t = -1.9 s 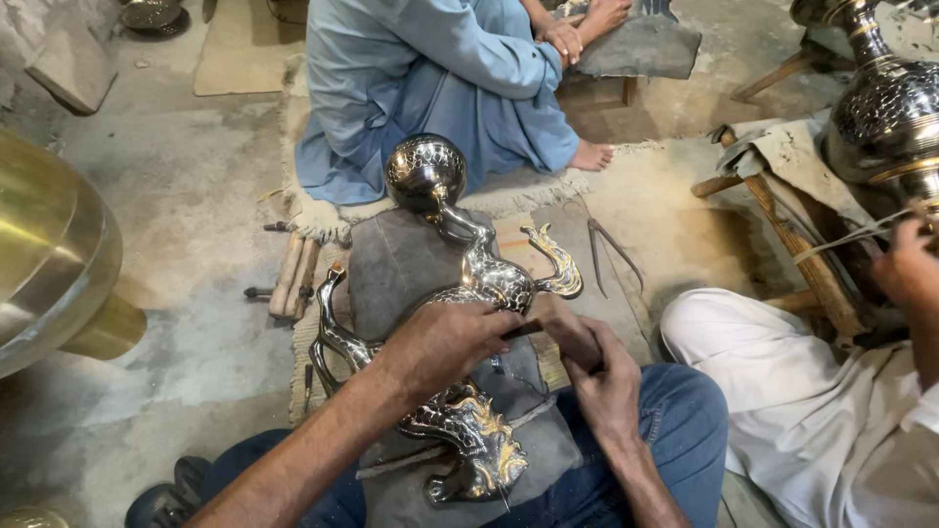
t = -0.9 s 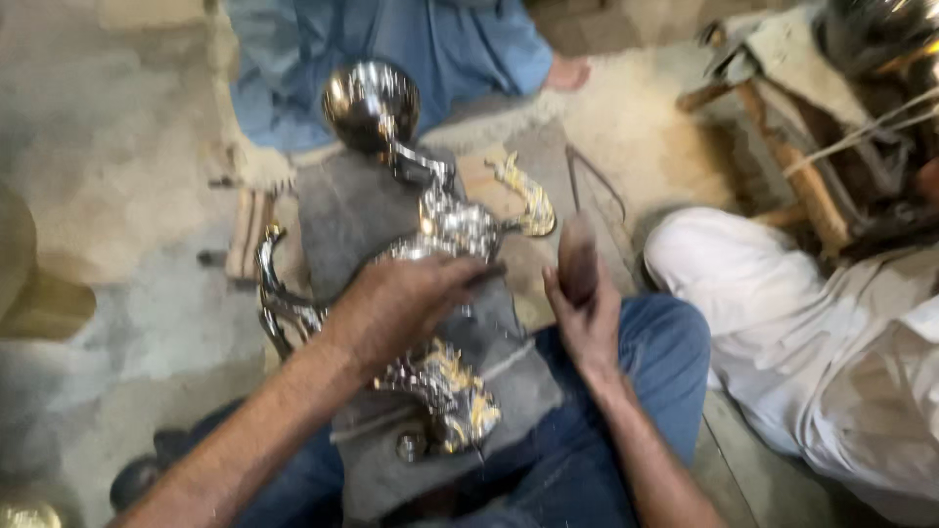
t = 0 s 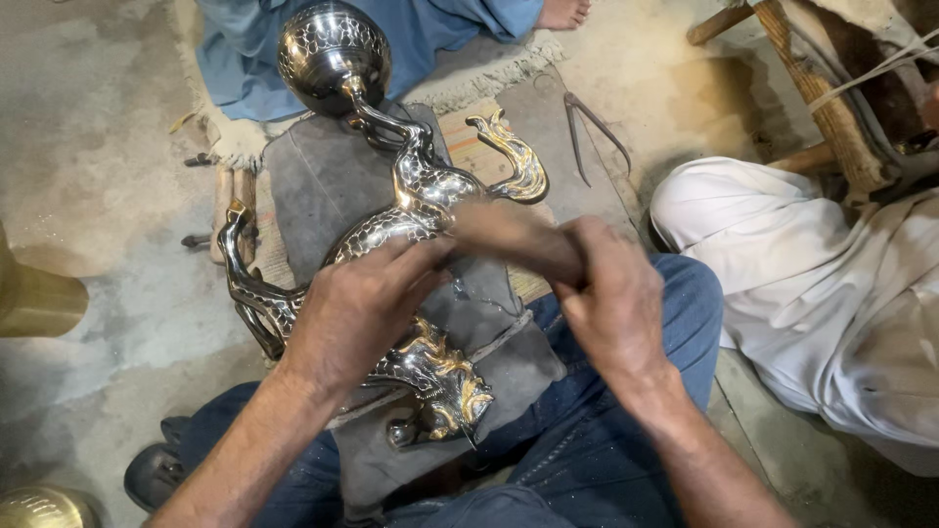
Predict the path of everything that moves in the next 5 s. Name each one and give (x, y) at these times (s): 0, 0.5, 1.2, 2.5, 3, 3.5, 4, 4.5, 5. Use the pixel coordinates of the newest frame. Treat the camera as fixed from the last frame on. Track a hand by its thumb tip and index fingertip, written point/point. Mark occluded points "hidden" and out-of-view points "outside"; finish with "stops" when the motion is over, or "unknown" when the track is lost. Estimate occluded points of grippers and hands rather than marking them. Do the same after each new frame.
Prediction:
wooden mallet stick: (536, 246) (528, 224) (511, 203) (465, 176) (450, 160) (436, 172) (435, 167) (426, 168) (406, 159)
small metal chisel: (445, 258) (435, 260) (406, 256) (362, 257) (360, 245) (347, 246) (353, 245) (343, 241) (342, 230)
left hand: (444, 282)/(444, 248) (438, 284)/(434, 242) (422, 269)/(403, 235) (388, 254)/(371, 227) (384, 247)/(362, 226) (370, 255)/(351, 230) (368, 252)/(353, 236) (363, 258)/(353, 238) (358, 259)/(346, 237)
right hand: (554, 271)/(569, 235) (540, 256)/(549, 206) (548, 218)/(537, 170) (502, 170)/(483, 144) (469, 160)/(471, 137) (467, 164)/(452, 144) (449, 172)/(450, 147) (444, 190)/(442, 148) (424, 167)/(420, 136)

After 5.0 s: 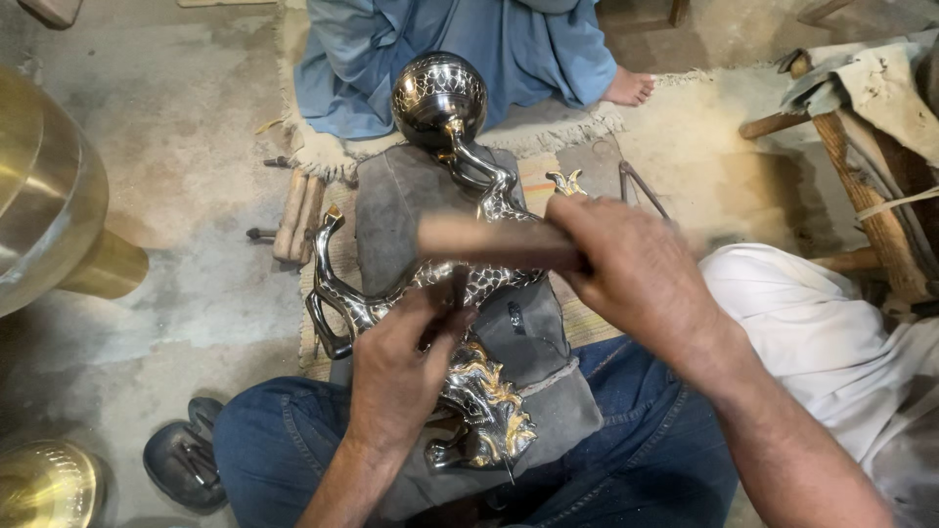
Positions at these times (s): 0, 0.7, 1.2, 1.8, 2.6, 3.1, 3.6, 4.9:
engraved metal unicorn statue: (452, 276) (452, 276) (452, 276) (452, 276) (452, 276) (452, 276) (452, 276) (445, 303)
wooden mallet stick: (540, 245) (532, 242) (519, 250) (507, 257) (502, 259) (501, 254) (499, 261) (558, 314)
small metal chisel: (455, 290) (441, 287) (435, 300) (417, 312) (414, 315) (419, 307) (410, 319) (324, 227)
left hand: (464, 320)/(456, 297) (449, 322)/(445, 305) (445, 325)/(440, 302) (434, 327)/(424, 303) (427, 330)/(420, 309) (423, 337)/(418, 321) (423, 340)/(413, 317) (337, 249)/(345, 233)
right hand: (552, 254)/(560, 230) (546, 265)/(543, 224) (537, 258)/(534, 230) (527, 267)/(523, 235) (521, 265)/(517, 238) (521, 278)/(515, 240) (522, 271)/(510, 238) (531, 341)/(593, 328)

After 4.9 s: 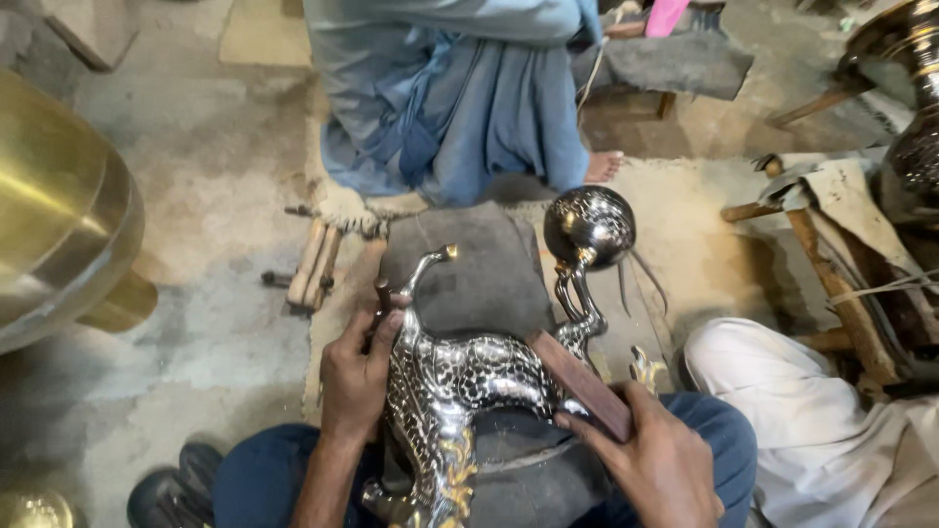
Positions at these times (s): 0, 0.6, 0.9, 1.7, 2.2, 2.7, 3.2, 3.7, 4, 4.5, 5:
engraved metal unicorn statue: (481, 373) (480, 396) (489, 392) (546, 401) (543, 421) stops
wooden mallet stick: (590, 390) (686, 353) (660, 351) (603, 345) (743, 379) (717, 419) (758, 400) (589, 398) (560, 374) (558, 365) (567, 368)
small metal chisel: (383, 298) (306, 362) (328, 360) (384, 343) (376, 407) (419, 444) (426, 444) (461, 433) (455, 444) (452, 454) (450, 454)
left hand: (396, 320)/(399, 303) (323, 364)/(329, 353) (344, 367)/(352, 351) (404, 353)/(419, 354) (393, 402)/(384, 378) (435, 436)/(425, 412) (444, 436)/(436, 414) (488, 437)/(467, 407) (486, 445)/(466, 418) (487, 444)/(471, 426) (484, 443)/(466, 428)
right hand: (566, 416)/(622, 406) (662, 326)/(651, 337) (602, 388)/(582, 396) (615, 356)/(594, 355) (758, 352)/(725, 361) (688, 436)/(715, 407) (718, 425)/(763, 408) (611, 427)/(591, 367) (575, 385)/(550, 349) (567, 380)/(537, 342) (567, 371)/(542, 337)

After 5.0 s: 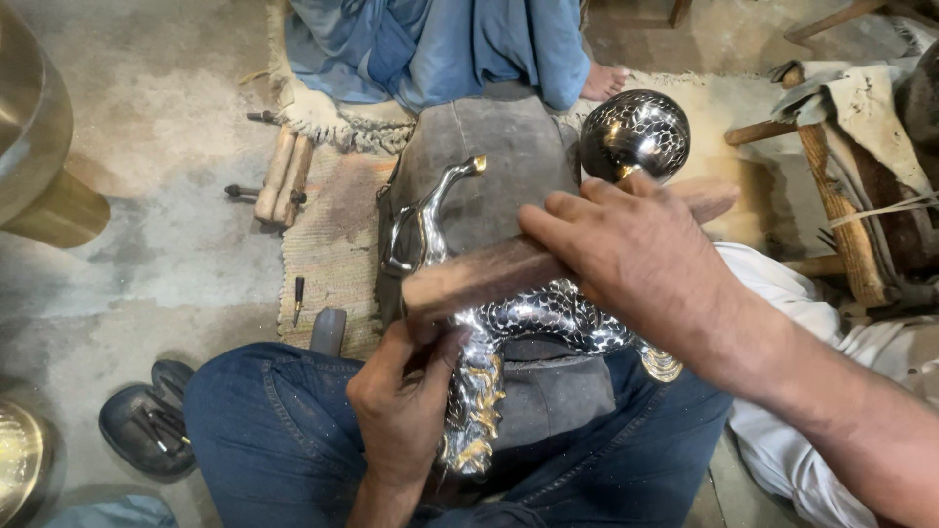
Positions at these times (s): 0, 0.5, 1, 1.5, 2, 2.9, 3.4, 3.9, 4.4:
wooden mallet stick: (558, 252) (547, 254) (529, 261) (546, 263) (548, 276) (528, 273) (529, 279) (535, 280) (564, 290)
small metal chisel: (423, 346) (418, 359) (425, 337) (414, 367) (414, 367) (415, 365) (408, 381) (404, 393) (386, 406)
left hand: (460, 336)/(440, 320) (458, 346)/(438, 324) (453, 353)/(437, 331) (452, 355)/(434, 337) (446, 364)/(432, 343) (447, 371)/(426, 348) (445, 373)/(414, 352) (443, 375)/(421, 353) (413, 392)/(389, 371)
right hand: (558, 257)/(532, 215) (550, 262)/(528, 232) (555, 258)/(536, 237) (566, 270)/(536, 244) (562, 279)/(539, 254) (555, 275)/(521, 250) (540, 283)/(515, 259) (537, 284)/(503, 258) (605, 302)/(577, 242)

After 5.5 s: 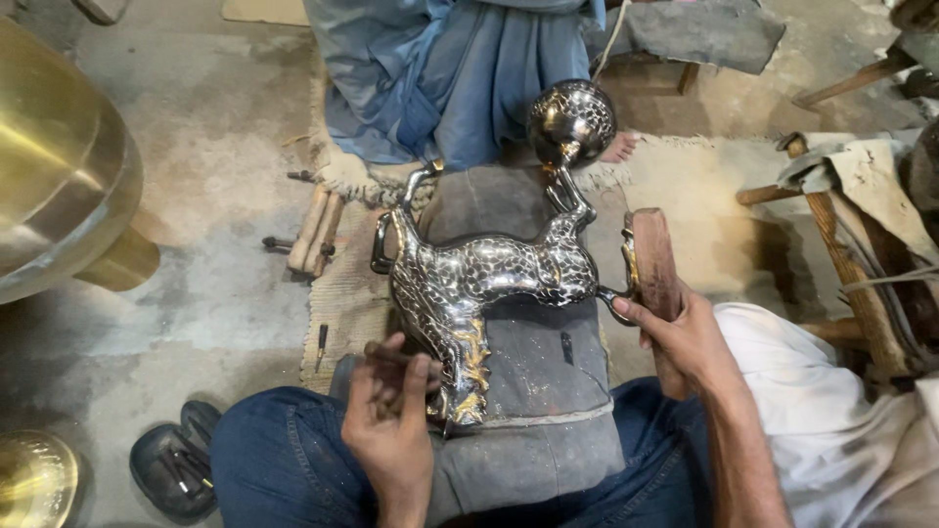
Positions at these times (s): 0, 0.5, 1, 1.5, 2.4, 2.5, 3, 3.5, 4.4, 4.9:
wooden mallet stick: (660, 298) (640, 250) (473, 248) (475, 237) (506, 247) (491, 253) (525, 262) (521, 279) (519, 285) (535, 282)
small metal chisel: (390, 361) (398, 326) (396, 333) (398, 334) (408, 338) (402, 320) (412, 351) (422, 335) (419, 336) (417, 351)
left hand: (420, 361)/(406, 338) (424, 322)/(408, 308) (425, 325)/(406, 311) (422, 322)/(408, 321) (435, 328)/(412, 318) (434, 331)/(410, 319) (440, 338)/(422, 326) (444, 343)/(426, 329) (441, 349)/(428, 329) (439, 352)/(430, 345)
right hand: (619, 308)/(632, 302) (620, 268)/(641, 231) (503, 258)/(452, 222) (483, 236)/(450, 219) (504, 251)/(486, 231) (507, 250)/(485, 233) (531, 261)/(508, 239) (545, 295)/(519, 251) (540, 291)/(518, 263) (548, 281)/(526, 260)

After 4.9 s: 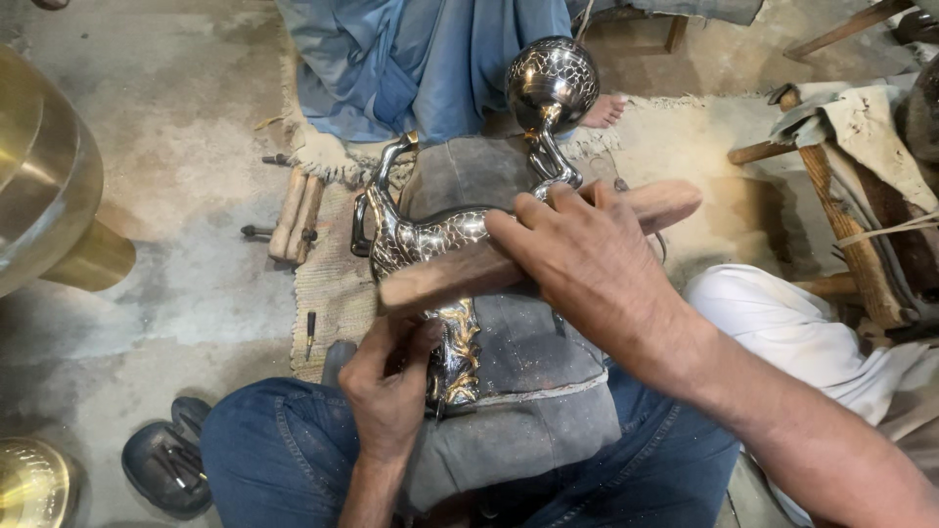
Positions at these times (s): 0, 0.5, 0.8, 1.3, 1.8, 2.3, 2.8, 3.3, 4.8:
wooden mallet stick: (528, 249) (525, 255) (513, 254) (523, 257) (506, 266) (527, 267) (519, 274) (521, 273) (534, 286)
right hand: (543, 248)/(518, 227) (536, 262)/(510, 228) (537, 263)/(502, 230) (529, 254)/(498, 232) (522, 281)/(499, 233) (547, 265)/(514, 241) (535, 276)/(512, 249) (534, 289)/(508, 242) (557, 299)/(525, 260)

